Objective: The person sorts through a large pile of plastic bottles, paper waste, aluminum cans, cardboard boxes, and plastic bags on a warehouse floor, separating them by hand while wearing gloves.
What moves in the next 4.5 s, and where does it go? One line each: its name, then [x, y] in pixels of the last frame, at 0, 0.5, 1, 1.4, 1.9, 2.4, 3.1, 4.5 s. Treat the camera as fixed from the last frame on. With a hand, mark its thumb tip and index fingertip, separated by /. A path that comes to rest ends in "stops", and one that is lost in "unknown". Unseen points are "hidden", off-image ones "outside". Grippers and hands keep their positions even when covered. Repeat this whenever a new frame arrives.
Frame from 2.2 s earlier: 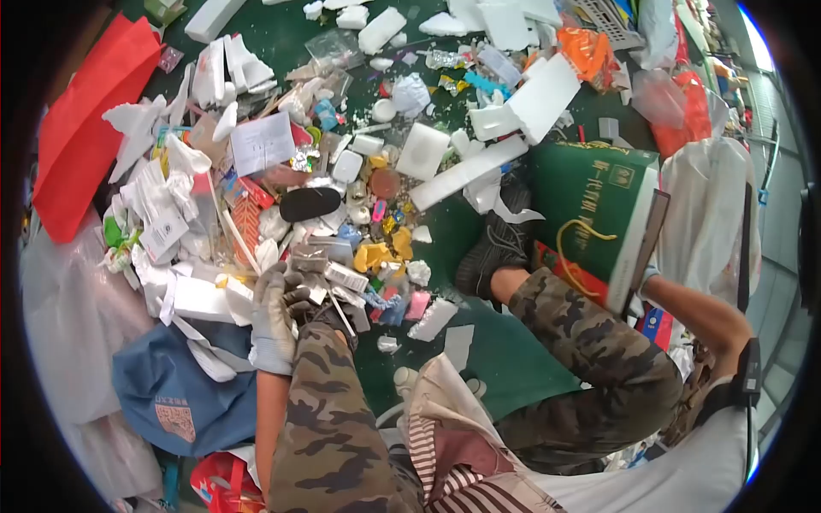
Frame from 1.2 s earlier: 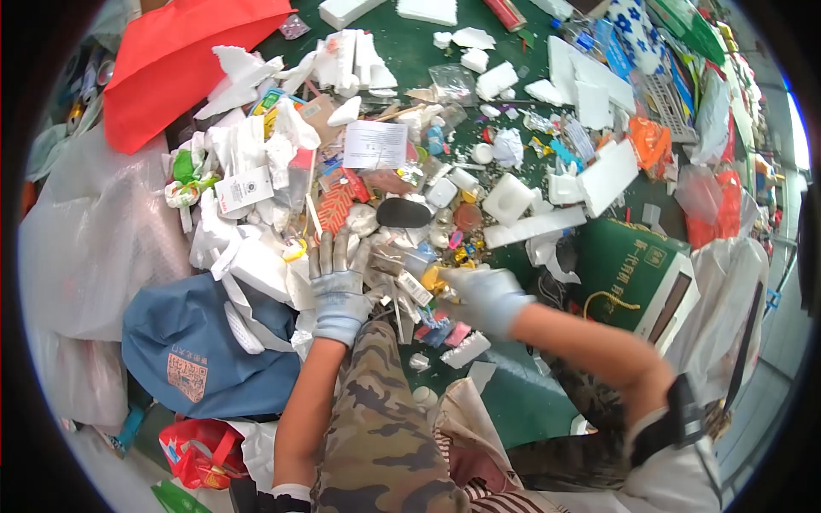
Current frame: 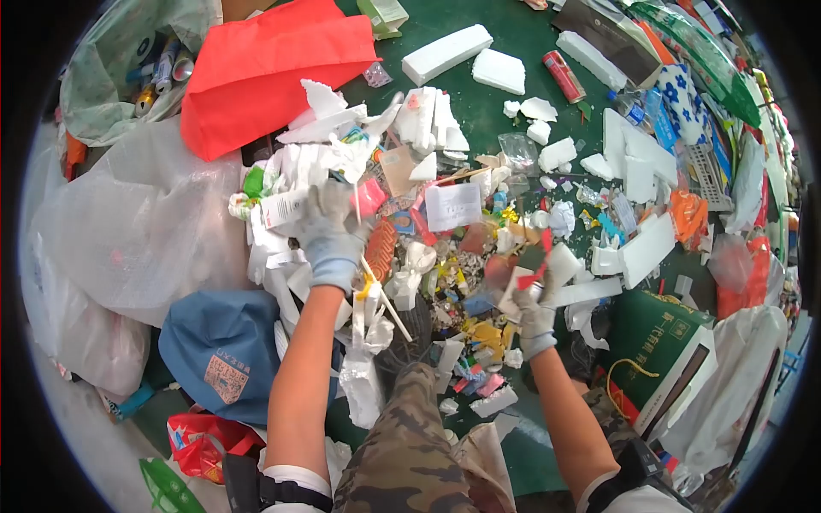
thin metal rod: hidden hidden [595, 201] [595, 201] [595, 201] [613, 216] [720, 295] hidden
bunch of patterned paper scraps and straws: [380, 246] [337, 224] [304, 196] [320, 248] [373, 231] [366, 251] [366, 251] [354, 266]
small green and white card: hidden hidden hidden [544, 170] [408, 241] [402, 266] [398, 258] [386, 277]
wide white foam slab: [648, 250] [648, 250] [648, 250] [648, 250] [648, 250] [648, 250] [648, 250] [545, 212]
long white foam strip: [585, 291] [585, 291] [585, 291] [585, 291] [585, 291] [585, 291] [585, 291] [565, 315]
square white foam block: [561, 264] [562, 282] stops
left hand: [371, 220]/[325, 183] [354, 226]/[325, 205] [308, 177]/[307, 176] [321, 233]/[320, 229] [401, 256]/[406, 240] [410, 269]/[405, 264] [405, 269]/[396, 258] [391, 285]/[386, 283]
right hand: [515, 287]/[539, 263] [376, 200]/[385, 151] [423, 227]/[423, 191] [508, 175]/[504, 177] [394, 277]/[412, 213] [556, 232]/[565, 199] [758, 355]/[763, 331] [561, 223]/[578, 208]

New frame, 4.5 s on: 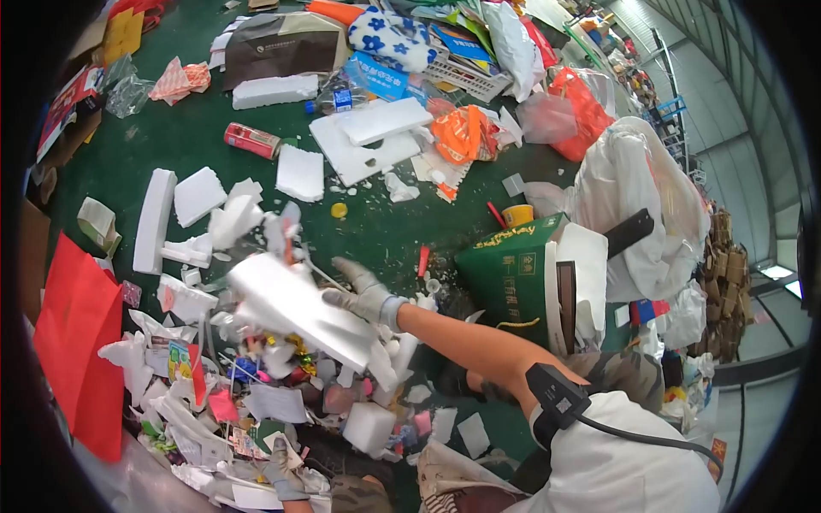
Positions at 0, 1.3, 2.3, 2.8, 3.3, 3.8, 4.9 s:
long black plastic strip: [626, 235] [531, 207] [738, 185] [687, 203] [678, 195] [675, 202] [675, 202]
yellow paper cup: [518, 217] [518, 217] [518, 217] [518, 217] [518, 217] [518, 217] [598, 220]
white plastic cup: hidden [521, 175] [521, 175] [521, 175] [521, 175] [521, 175] [591, 183]
bunch of patterned paper scraps and straws: [250, 442] hidden [541, 227] [553, 287] [545, 302] stops
small green and white card: [271, 436] hidden [666, 262] hidden hidden hidden hidden
wide white foam slab: [301, 312] [229, 299] stops
long white foam strip: [400, 359] [407, 341] stops
left hand: [278, 440]/[276, 437] [329, 389]/[326, 388] [672, 258]/[658, 225] [629, 298]/[618, 255] [673, 237]/[664, 209] [490, 318]/[468, 305] [558, 352]/[529, 348]
right hand: [326, 300]/[337, 259] [526, 214]/[531, 212] [689, 183]/[689, 148] [677, 208]/[676, 200] [667, 193]/[666, 184] [661, 104]/[654, 94] [608, 226]/[620, 185]

